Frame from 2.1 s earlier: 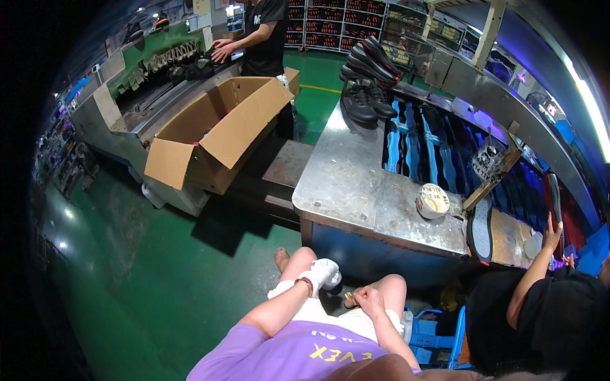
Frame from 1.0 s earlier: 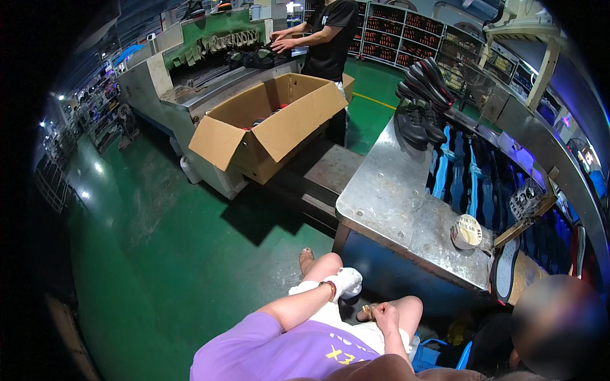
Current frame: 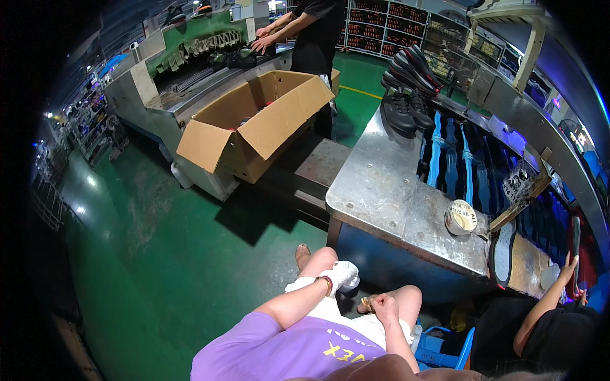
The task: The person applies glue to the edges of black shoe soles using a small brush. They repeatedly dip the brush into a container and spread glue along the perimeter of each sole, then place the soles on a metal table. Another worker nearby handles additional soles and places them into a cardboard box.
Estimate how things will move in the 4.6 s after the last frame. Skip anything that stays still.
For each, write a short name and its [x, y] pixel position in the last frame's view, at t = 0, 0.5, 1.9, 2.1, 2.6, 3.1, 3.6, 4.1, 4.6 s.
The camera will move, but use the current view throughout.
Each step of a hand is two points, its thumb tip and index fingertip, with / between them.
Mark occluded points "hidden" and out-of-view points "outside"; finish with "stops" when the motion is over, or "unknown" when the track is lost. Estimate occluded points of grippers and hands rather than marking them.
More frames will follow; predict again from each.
left hand: [350, 277]/[350, 280] [349, 275]/[349, 280] [346, 278]/[343, 280] [345, 278]/[344, 279] [345, 279]/[343, 277] [345, 279]/[342, 277] [340, 268]/[340, 268] [342, 281]/[341, 276] [345, 278]/[342, 277]

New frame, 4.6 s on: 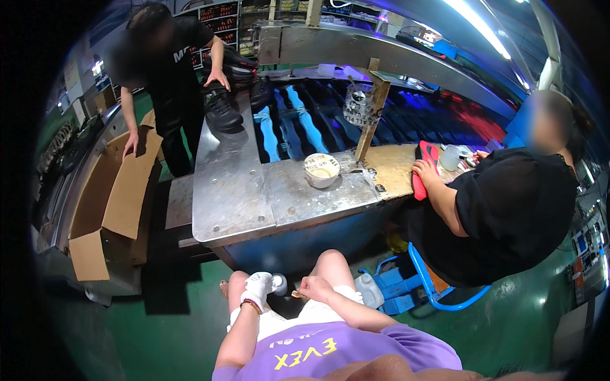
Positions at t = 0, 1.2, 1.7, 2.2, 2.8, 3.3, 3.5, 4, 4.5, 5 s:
small glue brush: [296, 294] [300, 292] [302, 292] [297, 294] [295, 292] [292, 289] [302, 281] [332, 205] [322, 171] [320, 176]
black shoe sole with grey inside: hidden hidden hidden [232, 50] [232, 50] [232, 50] [232, 50] [244, 159] [255, 185] [252, 220]
left hand: [272, 284]/[269, 284] [276, 280]/[277, 281] [271, 286]/[268, 290] [271, 281]/[270, 282] [269, 277]/[269, 281] [268, 278]/[269, 277] [269, 270]/[271, 261] [265, 191]/[260, 170] [261, 231]/[264, 216] [236, 265]/[225, 250]
right hand: [299, 289]/[304, 289] [304, 287]/[311, 286] [304, 288]/[310, 287] [299, 290]/[306, 289] [296, 288]/[300, 287] [294, 285]/[298, 285] [308, 278]/[310, 277] [342, 207]/[347, 207] [325, 167]/[332, 167] [322, 176]/[327, 175]

